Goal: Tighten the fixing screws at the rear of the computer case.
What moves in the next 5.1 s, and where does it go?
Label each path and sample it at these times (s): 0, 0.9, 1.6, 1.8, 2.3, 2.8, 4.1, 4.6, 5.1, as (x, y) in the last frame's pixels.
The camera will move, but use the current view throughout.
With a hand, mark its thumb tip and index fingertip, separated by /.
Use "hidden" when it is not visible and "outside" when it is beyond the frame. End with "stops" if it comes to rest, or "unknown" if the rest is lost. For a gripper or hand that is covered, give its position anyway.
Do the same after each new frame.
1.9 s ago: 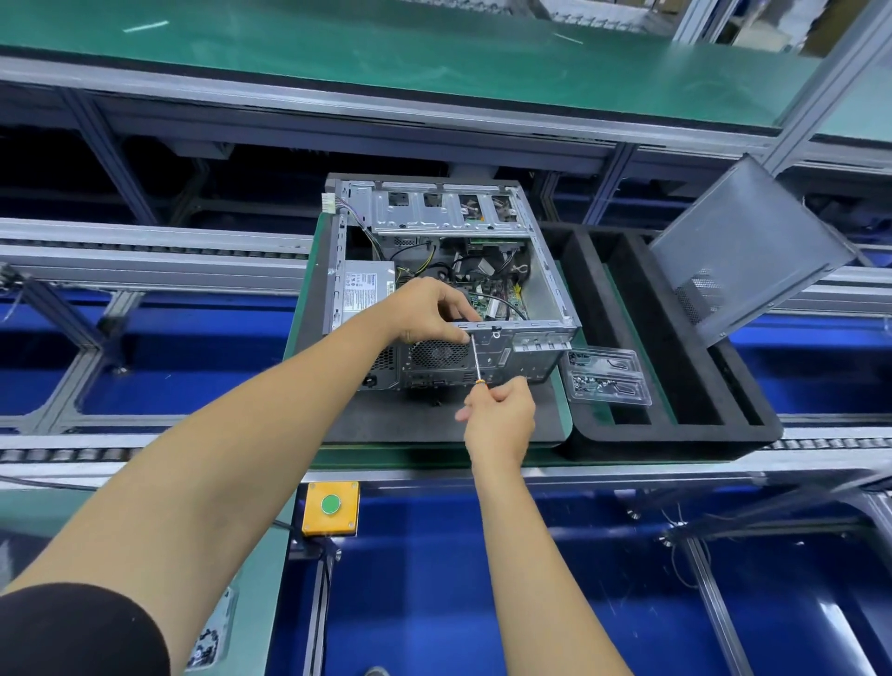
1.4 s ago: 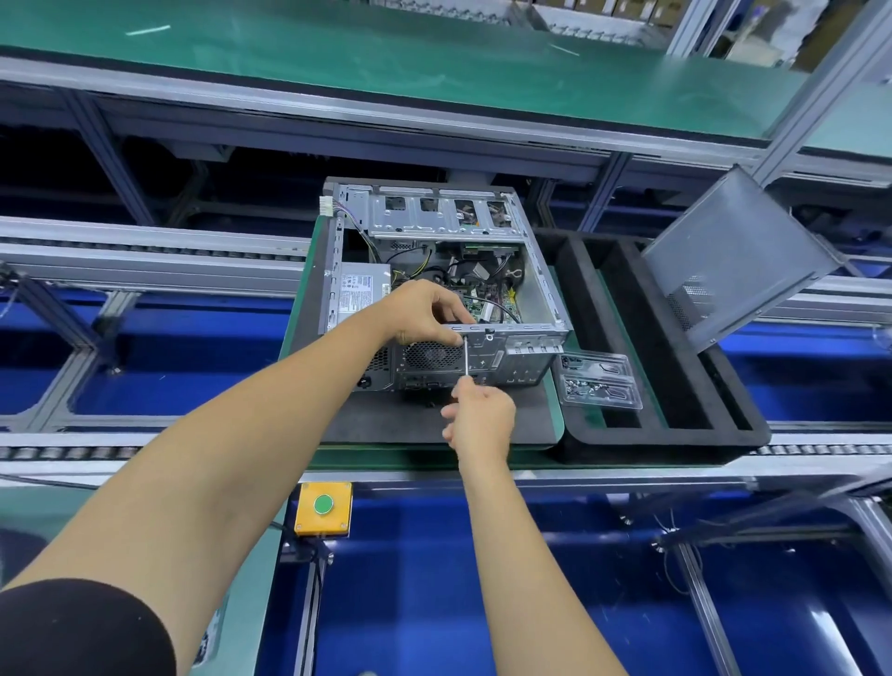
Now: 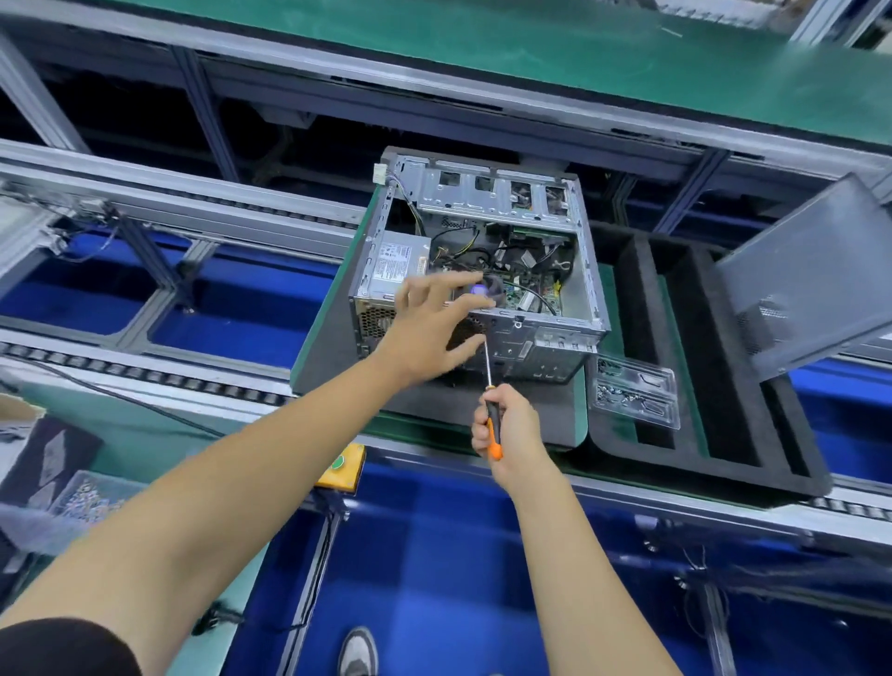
orange and black screwdriver: (492, 404) (501, 439) (486, 442) (488, 445) (492, 438) (489, 436) (495, 424) (498, 418) (498, 417)
left hand: (479, 340)/(480, 308) (448, 380)/(443, 383) (445, 387)/(455, 391) (459, 386)/(467, 397) (463, 377)/(471, 382) (470, 381)/(475, 385) (479, 293)/(454, 301) (487, 300)/(461, 309) (483, 296)/(460, 296)
right hand: (481, 401)/(484, 406) (498, 438)/(497, 439) (486, 448)/(496, 450) (489, 451)/(498, 455) (494, 448)/(504, 452) (490, 450)/(497, 454) (495, 437)/(501, 443) (498, 432)/(503, 436) (497, 431)/(503, 434)

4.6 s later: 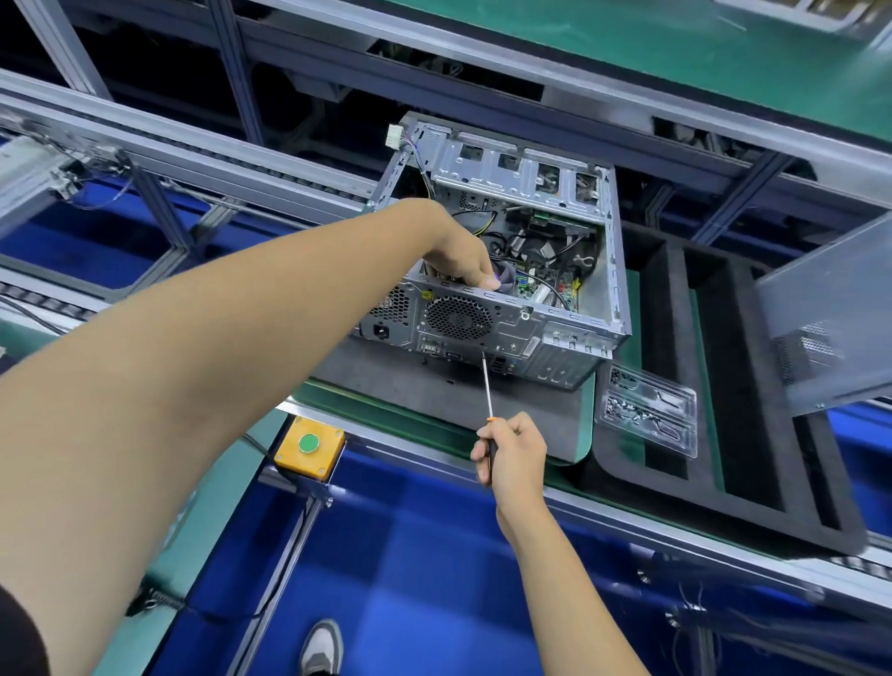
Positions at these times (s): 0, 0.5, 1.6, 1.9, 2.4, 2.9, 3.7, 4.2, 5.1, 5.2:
orange and black screwdriver: (491, 420) (491, 418) (488, 408) (489, 408) (485, 409) (484, 414) (484, 417) (478, 420) (459, 432) (457, 435)
left hand: (494, 286)/(464, 293) (490, 281)/(464, 278) (491, 276)/(459, 280) (491, 276)/(458, 279) (491, 278)/(457, 280) (487, 277)/(466, 281) (456, 356)/(484, 382) (466, 359)/(475, 367) (468, 370)/(473, 372) (465, 370)/(470, 374)
right hand: (490, 435)/(494, 440) (488, 434)/(495, 438) (487, 421)/(488, 422) (487, 421)/(488, 422) (482, 421)/(484, 424) (484, 428)/(484, 430) (480, 431)/(489, 434) (475, 433)/(484, 438) (476, 393)/(497, 397) (497, 334)/(534, 320)

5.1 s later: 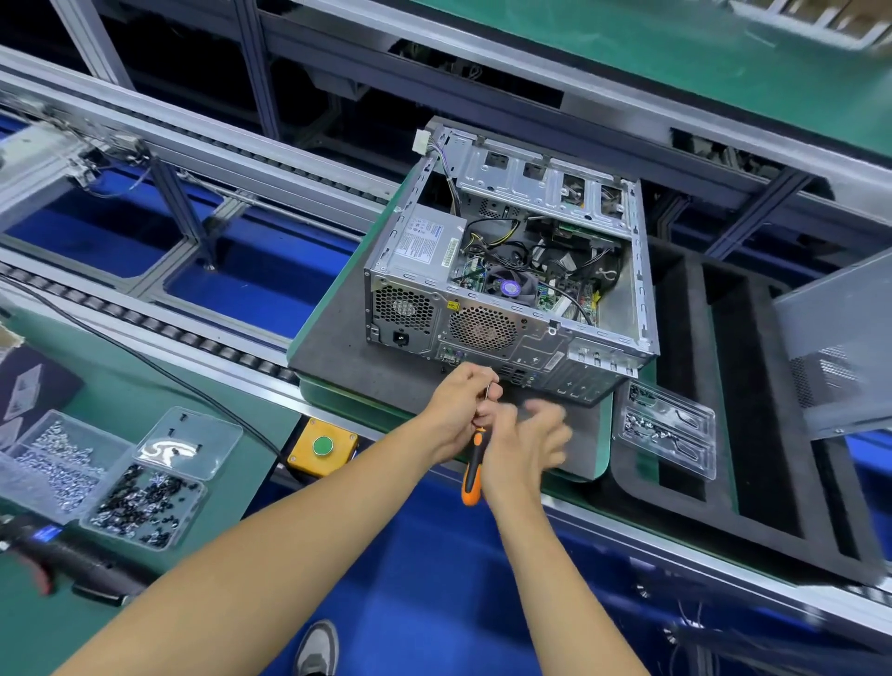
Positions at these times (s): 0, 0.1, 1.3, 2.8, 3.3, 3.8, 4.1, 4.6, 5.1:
orange and black screwdriver: (477, 443) (474, 446) (494, 433) (496, 428) (494, 421) (500, 427) (499, 421) stops
left hand: (488, 380)/(493, 383) (485, 381)/(490, 385) (499, 364)/(505, 370) (514, 364)/(481, 361) (515, 362)/(482, 357) (505, 396)/(484, 373) (504, 395)/(475, 371) (503, 317)/(486, 314) (538, 297)/(499, 309)
right hand: (498, 405)/(517, 410) (525, 349)/(562, 335) (506, 288)/(499, 303) (515, 293)/(520, 299) (483, 428)/(505, 434) (489, 436)/(482, 436) (491, 437)/(491, 446) (483, 439)/(482, 442) (478, 445)/(486, 446)

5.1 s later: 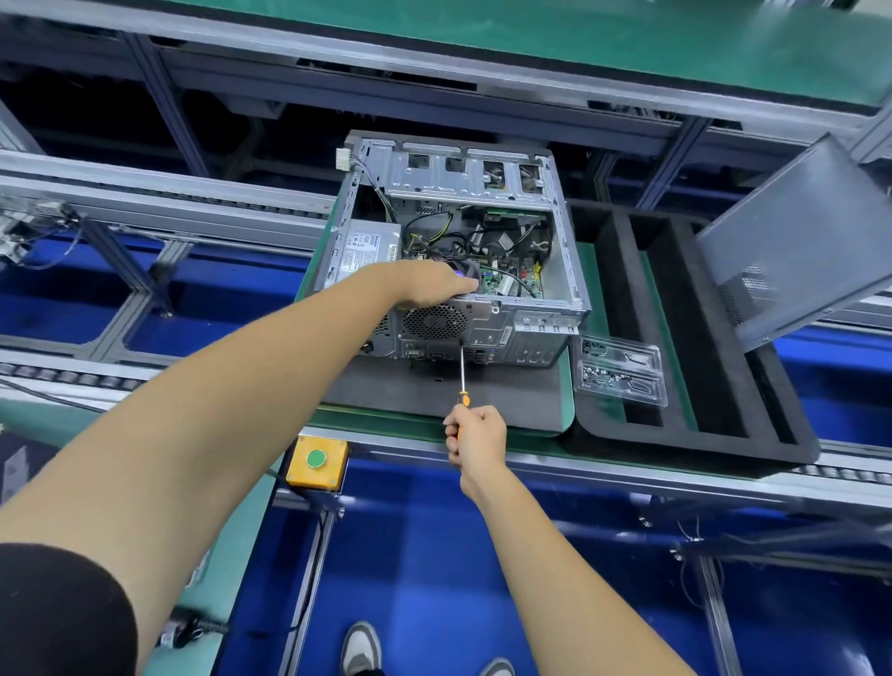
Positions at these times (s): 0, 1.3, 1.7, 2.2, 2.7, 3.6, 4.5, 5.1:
right hand: (454, 424)/(461, 423) (475, 411)/(489, 409) (454, 411)/(448, 412) (467, 414)/(475, 421) (464, 406)/(474, 417) (459, 405)/(472, 409) (459, 412)/(467, 414) (456, 416)/(461, 416)

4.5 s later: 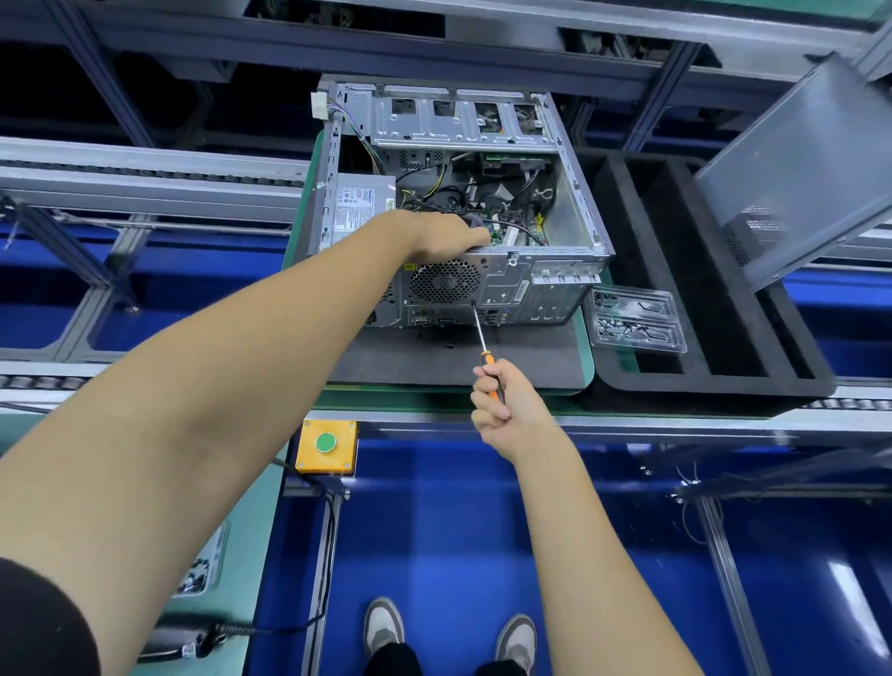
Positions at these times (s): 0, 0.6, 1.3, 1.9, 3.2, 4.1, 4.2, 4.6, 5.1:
right hand: (479, 377)/(488, 378) (477, 381)/(482, 381) (466, 374)/(489, 379) (478, 369)/(480, 372) (464, 384)/(473, 378) (467, 379)/(468, 380) (474, 373)/(490, 373) (476, 382)/(484, 384) (478, 376)/(495, 378)

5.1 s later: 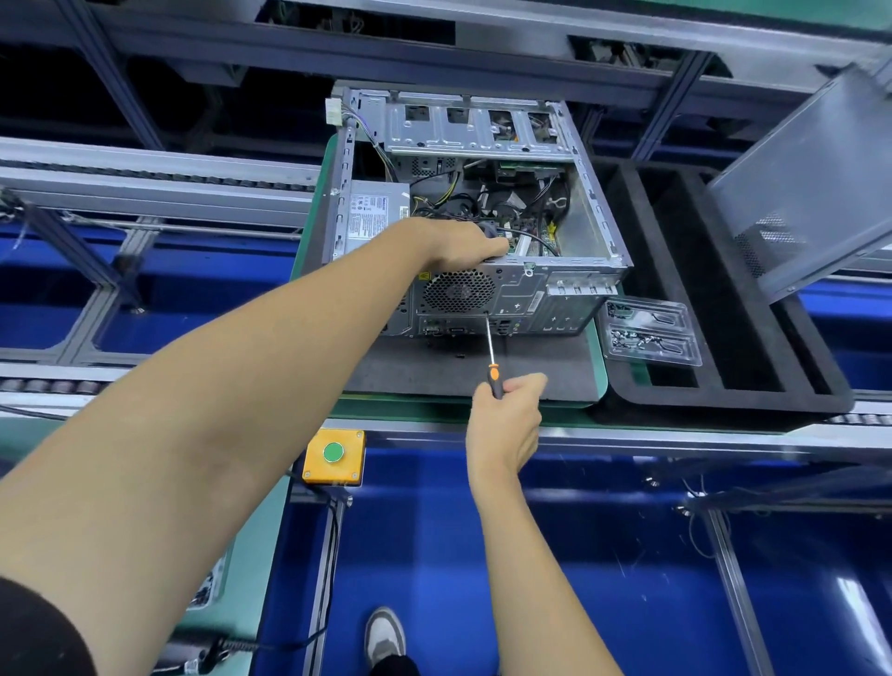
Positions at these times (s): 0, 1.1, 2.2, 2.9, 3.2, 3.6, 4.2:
orange and black screwdriver: (493, 372) (501, 395) (505, 374) (472, 365) (456, 370) (454, 373) (450, 360)
left hand: (502, 249)/(471, 254) (463, 352)/(454, 348) (433, 334)/(438, 330) (410, 319)/(410, 318) (386, 332)/(389, 330) (393, 323)/(400, 321) (433, 284)/(438, 289)
right hand: (490, 387)/(507, 390) (501, 414)/(500, 419) (519, 404)/(530, 393) (488, 396)/(505, 381) (474, 399)/(490, 381) (467, 400)/(479, 389) (444, 390)/(449, 388)

